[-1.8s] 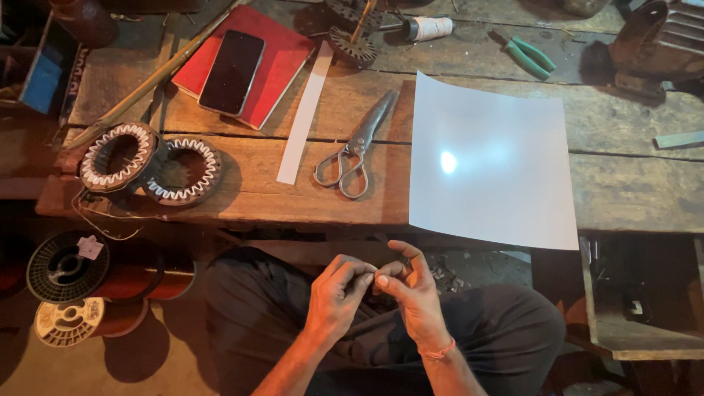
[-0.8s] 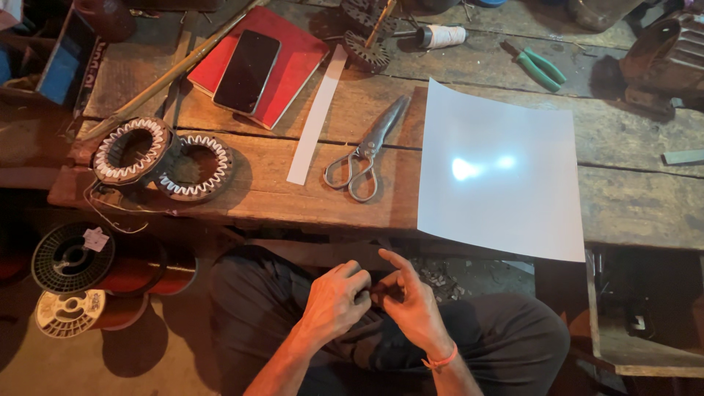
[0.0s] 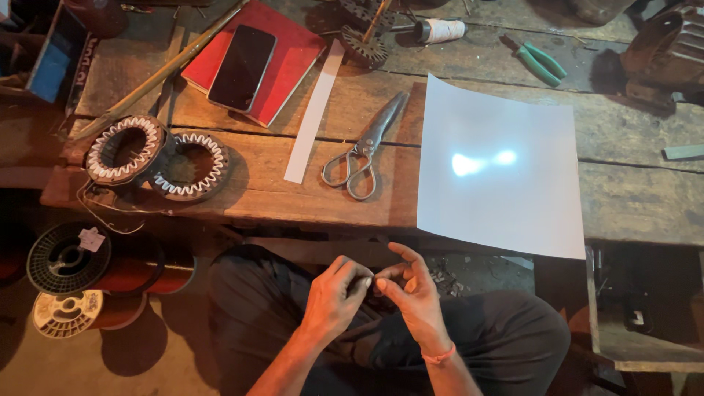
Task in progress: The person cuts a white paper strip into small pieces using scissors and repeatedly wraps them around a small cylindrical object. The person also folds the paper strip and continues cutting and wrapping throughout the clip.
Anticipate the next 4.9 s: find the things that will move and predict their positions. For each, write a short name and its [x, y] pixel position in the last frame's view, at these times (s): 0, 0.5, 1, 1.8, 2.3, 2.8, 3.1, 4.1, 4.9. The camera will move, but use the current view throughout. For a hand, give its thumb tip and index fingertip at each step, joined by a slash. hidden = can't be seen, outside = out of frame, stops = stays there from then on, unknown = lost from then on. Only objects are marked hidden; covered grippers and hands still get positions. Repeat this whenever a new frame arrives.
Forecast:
long white paper strip: [313, 112] [313, 112] [313, 112] [317, 103] [415, 149] [451, 130] [452, 126] [431, 142] [414, 158]
large metal scissors: [365, 147] [365, 147] [365, 147] [365, 147] [365, 147] [365, 147] [365, 147] [365, 147] [359, 249]
glossy white sheet: [499, 168] [499, 168] [499, 168] [562, 113] stops
slotted metal disc with shaft: [363, 45] [363, 45] [363, 45] [363, 45] [363, 45] [368, 44] [370, 44] [337, 126] [337, 126]
left hand: [367, 282]/[366, 277] [367, 287]/[365, 281] [358, 276]/[354, 272] [309, 132]/[293, 132] [414, 184]/[405, 180] [389, 35]/[407, 6] [354, 37]/[348, 22] [356, 189]/[358, 170] [359, 280]/[355, 255]
right hand: [380, 281]/[390, 246] [382, 291]/[385, 252] [382, 274]/[386, 249] [520, 191]/[523, 176] [420, 214]/[432, 185] [443, 189]/[454, 169] [442, 186]/[452, 168] [438, 197]/[447, 181] [475, 204]/[480, 190]

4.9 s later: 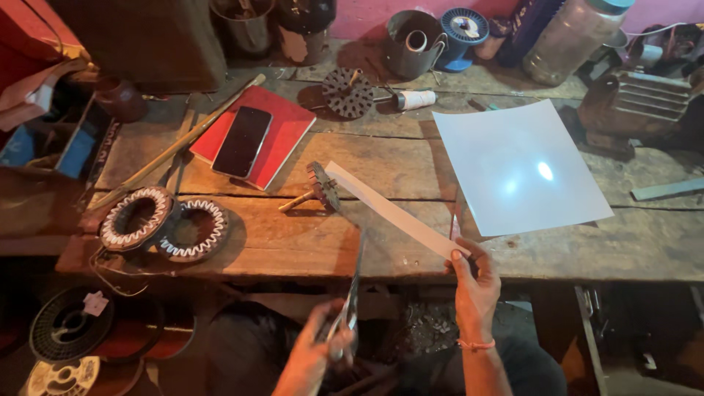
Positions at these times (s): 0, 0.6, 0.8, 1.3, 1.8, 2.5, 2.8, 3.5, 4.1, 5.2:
long white paper strip: [396, 213] [396, 211] [395, 210] [394, 210] [392, 211] [387, 215] [379, 217] stops
large metal scissors: [352, 303] [405, 330] [415, 314] [422, 302] [420, 301] [418, 305] [418, 320] [383, 338] [380, 351] [378, 339]
small white paper piece: hidden hidden hidden hidden hidden hidden [468, 258] [419, 273] [407, 280] [403, 282]
left hand: [351, 333]/[348, 308] [405, 372]/[401, 305] [406, 351]/[407, 284] [403, 334]/[413, 270] [403, 332]/[413, 267] [411, 346]/[419, 285] [412, 368]/[423, 303] [388, 387]/[381, 319] [379, 384]/[369, 319] [371, 369]/[367, 313]
right hand: [456, 254]/[460, 240] [460, 257]/[465, 246] [454, 258]/[462, 243] [453, 262]/[463, 245] [453, 263]/[462, 247] [456, 260]/[470, 245] [463, 264]/[470, 262] [422, 281]/[435, 258] [408, 285]/[415, 269] [401, 288]/[405, 274]

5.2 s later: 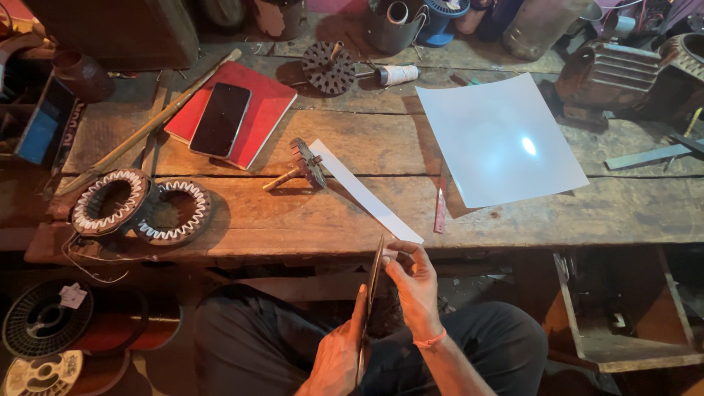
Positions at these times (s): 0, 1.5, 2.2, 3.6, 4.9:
large metal scissors: [367, 311] [348, 269] [351, 237] [369, 195] [369, 195]
small white paper piece: [389, 255] [385, 252] [390, 246] [382, 253] [298, 195]
left hand: [362, 341]/[355, 287] [357, 305]/[341, 256] [345, 272]/[342, 233] [374, 254]/[377, 244] [301, 202]/[293, 187]
right hand: [387, 261]/[391, 248] [393, 255]/[393, 240] [402, 248]/[399, 238] [390, 255]/[386, 249] [368, 231]/[365, 223]

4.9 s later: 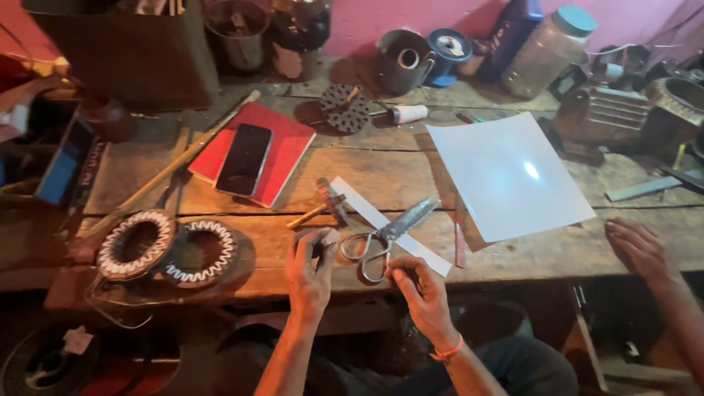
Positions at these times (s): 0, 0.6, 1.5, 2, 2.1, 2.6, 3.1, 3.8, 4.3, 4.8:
small white paper piece: [329, 239] [319, 220] hidden hidden hidden hidden hidden hidden hidden hidden
left hand: [331, 245]/[325, 231] [323, 225]/[317, 214] [315, 220]/[314, 210] stops
right hand: [397, 273]/[394, 265] [338, 230]/[347, 214] [336, 231]/[343, 215] [338, 237]/[346, 213] [336, 236]/[346, 214] [336, 236]/[344, 216] [338, 233]/[344, 216] [343, 228]/[346, 208] stops

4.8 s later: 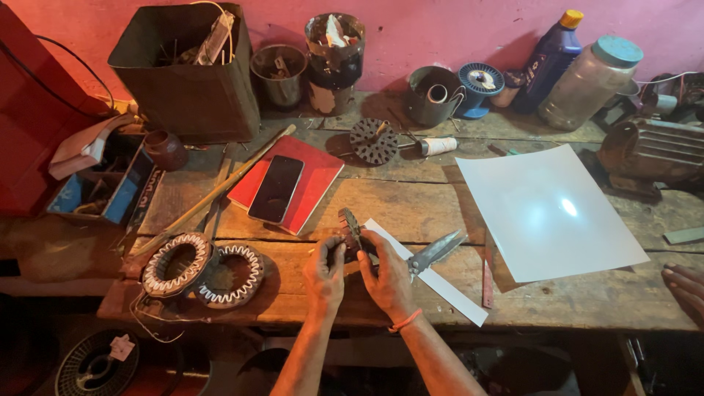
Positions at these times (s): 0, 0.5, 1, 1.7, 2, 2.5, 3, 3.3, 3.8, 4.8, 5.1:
slotted metal disc with shaft: [351, 231] [352, 232] [350, 231] [353, 228] [376, 219] [380, 219] [372, 220] [362, 224] [351, 230] stops
small white paper piece: hidden hidden hidden hidden [390, 218] [395, 220] [384, 219] [367, 223] [358, 235] [342, 257] [363, 284]
left hand: [341, 246]/[339, 238] [342, 246]/[338, 239] [341, 244]/[340, 239] [347, 248]/[344, 229] [366, 263]/[357, 231] [370, 265]/[361, 235] [364, 262]/[356, 234] [361, 259]/[352, 231] [341, 247]/[341, 234] [331, 256]/[334, 253] [353, 280]/[354, 274]
right hand: [361, 253]/[365, 232] [361, 254]/[363, 236] [360, 254]/[363, 235] [362, 247]/[369, 224] [393, 230]/[400, 216] [397, 230]/[402, 217] [387, 233]/[396, 216] [374, 240]/[382, 221] [357, 253]/[364, 231] [363, 249]/[365, 235] [386, 276]/[383, 271]

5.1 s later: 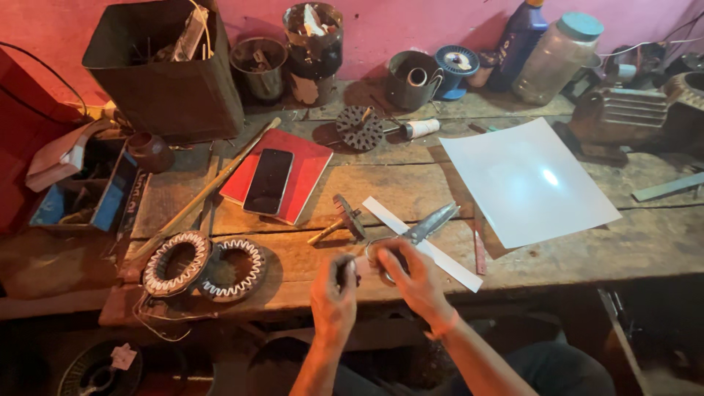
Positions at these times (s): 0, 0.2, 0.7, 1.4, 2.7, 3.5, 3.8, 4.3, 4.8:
small white paper piece: [362, 265] [395, 290] [424, 306] [415, 317] [408, 312] [408, 315] [408, 317] [404, 313] [396, 308]
left hand: [351, 262]/[352, 257] [385, 289]/[385, 277] [418, 308]/[418, 305] [410, 315]/[409, 312] [404, 313]/[403, 311] [401, 311]/[405, 327] [398, 310]/[400, 324] [402, 320]/[399, 321] [394, 310]/[394, 297]
right hand: [383, 255]/[380, 251] [408, 293]/[405, 292] [424, 314]/[421, 303] [418, 316]/[419, 323] [407, 322]/[410, 325] [414, 317]/[418, 327] [409, 327]/[404, 327] [412, 314]/[408, 310] [409, 313]/[405, 306]

